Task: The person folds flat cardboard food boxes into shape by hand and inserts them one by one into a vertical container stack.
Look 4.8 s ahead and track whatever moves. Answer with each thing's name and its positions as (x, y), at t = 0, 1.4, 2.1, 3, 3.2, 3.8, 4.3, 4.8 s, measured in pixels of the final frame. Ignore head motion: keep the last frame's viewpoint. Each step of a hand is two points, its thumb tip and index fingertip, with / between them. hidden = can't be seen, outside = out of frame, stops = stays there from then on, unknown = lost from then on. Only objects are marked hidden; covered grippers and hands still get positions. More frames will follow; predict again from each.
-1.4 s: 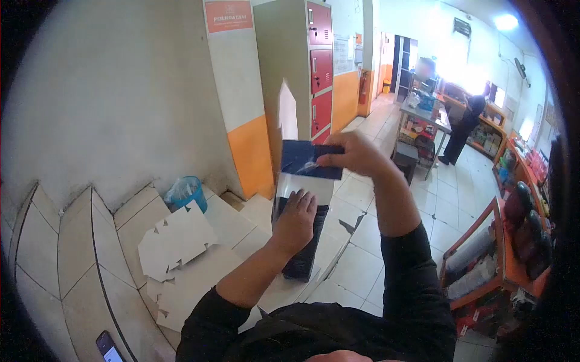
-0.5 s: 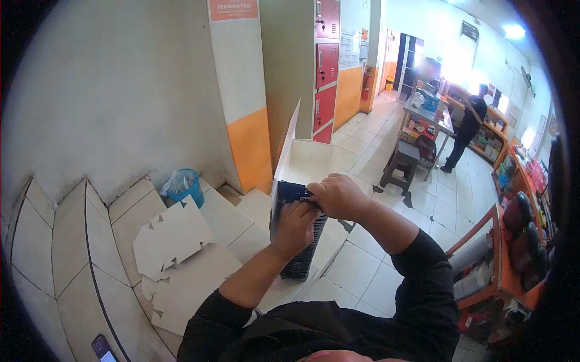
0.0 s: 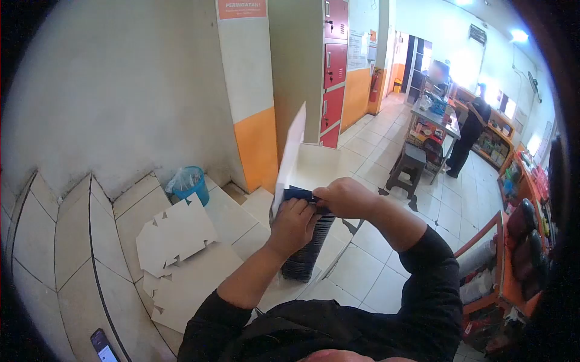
blue cardboard food box: (176, 235) (176, 235) (218, 268) (177, 268) (186, 268) (188, 247) (200, 280) (197, 279)
left hand: (314, 219)/(318, 212) (244, 257)/(243, 241) (203, 281)/(202, 284) (179, 279)/(174, 271) (190, 275)/(186, 269) (225, 282)/(225, 270) (198, 286)/(193, 272) (216, 284)/(212, 277)
right hand: (323, 208)/(323, 197) (372, 151)/(366, 141) (231, 247)/(221, 225) (222, 268)/(219, 252) (233, 275)/(228, 269) (228, 278)/(225, 256) (236, 289)/(208, 277) (235, 288)/(226, 280)

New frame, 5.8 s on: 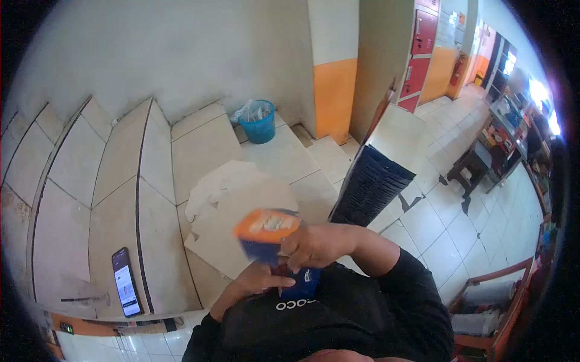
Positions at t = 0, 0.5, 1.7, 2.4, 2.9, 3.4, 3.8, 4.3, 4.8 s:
blue cardboard food box: (279, 249) (227, 155) (406, 126) (403, 129) (407, 129) (400, 131) (409, 127) stops
left hand: (290, 283)/(297, 267) (248, 232)/(251, 223) (403, 178)/(406, 171) (392, 174)/(395, 166) (396, 171)/(398, 167) (394, 170)/(397, 165) (357, 223)/(364, 206) (274, 259)/(255, 228) (271, 257)/(256, 243)
right hand: (299, 263)/(296, 263) (295, 229)/(276, 208) (410, 157)/(417, 146) (411, 166)/(413, 161) (405, 111)/(406, 97) (400, 122)/(399, 95) (450, 91)/(449, 80) (379, 230)/(371, 226) (323, 246)/(322, 246)

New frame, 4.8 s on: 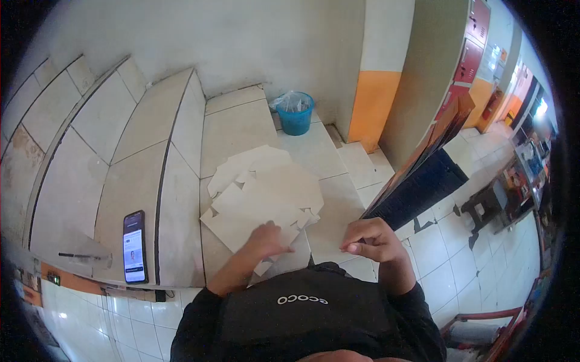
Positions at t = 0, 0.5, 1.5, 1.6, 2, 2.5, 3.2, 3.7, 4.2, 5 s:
blue cardboard food box: (453, 149) (461, 137) (385, 158) (381, 158) (384, 155) (388, 152) (389, 156) (397, 130) stops
stack of nested blue boxes: (417, 190) (418, 180) (396, 187) (382, 193) (372, 205) (377, 221) (376, 226) (364, 185) stops
blue cardboard food box: (258, 210) (271, 206) (258, 206) (258, 206) (258, 206) (258, 206) (258, 206) (258, 206) (250, 212) (265, 221)
left hand: (288, 248)/(275, 232) (310, 209)/(302, 202) (337, 192)/(336, 177) (331, 196)/(331, 183) (340, 197)/(334, 181) (387, 190)/(384, 190) (393, 204)/(399, 203) (295, 208)/(286, 187) (271, 243)/(263, 227) (260, 220)/(267, 219)
right hand: (352, 246)/(351, 245) (464, 150)/(462, 153) (391, 197)/(410, 199) (388, 201)/(404, 197) (421, 126)/(424, 123) (403, 135)/(401, 122) (413, 145)/(406, 131) (465, 325)/(399, 324) (398, 241)/(329, 254) (282, 236)/(291, 223)

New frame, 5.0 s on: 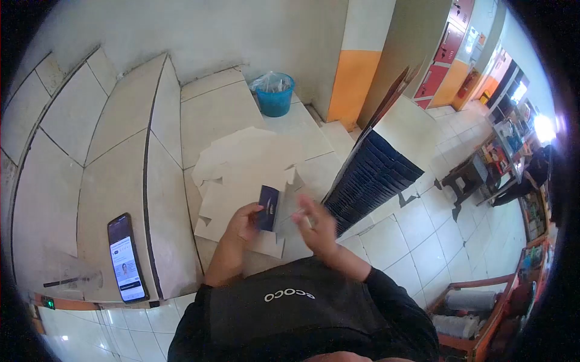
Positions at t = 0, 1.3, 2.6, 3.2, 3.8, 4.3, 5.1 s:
blue cardboard food box: (267, 206) (252, 203) (255, 187) (293, 202) (296, 244) (247, 198) (207, 183)
left hand: (262, 206)/(268, 205) (255, 216)/(239, 191) (280, 202)/(267, 183) (302, 234)/(305, 221) (317, 273)/(314, 250) (207, 270)/(209, 223) (263, 215)/(257, 198)
right hand: (295, 221)/(302, 204) (317, 239)/(312, 205) (314, 215)/(314, 207) (314, 209)/(308, 192) (329, 262)/(324, 260) (304, 140)/(294, 146) (296, 190)/(290, 183)

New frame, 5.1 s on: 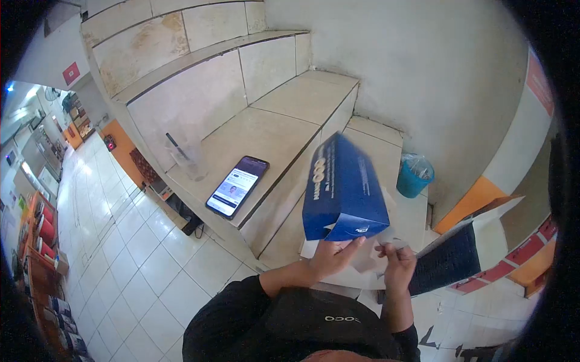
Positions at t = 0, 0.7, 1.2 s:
blue cardboard food box: (344, 195) (360, 209) (357, 278)
left hand: (362, 241)/(366, 229) (369, 254)/(372, 247) (352, 291)/(351, 290)
right hand: (387, 246)/(387, 240) (373, 255)/(377, 251) (376, 277)/(379, 267)

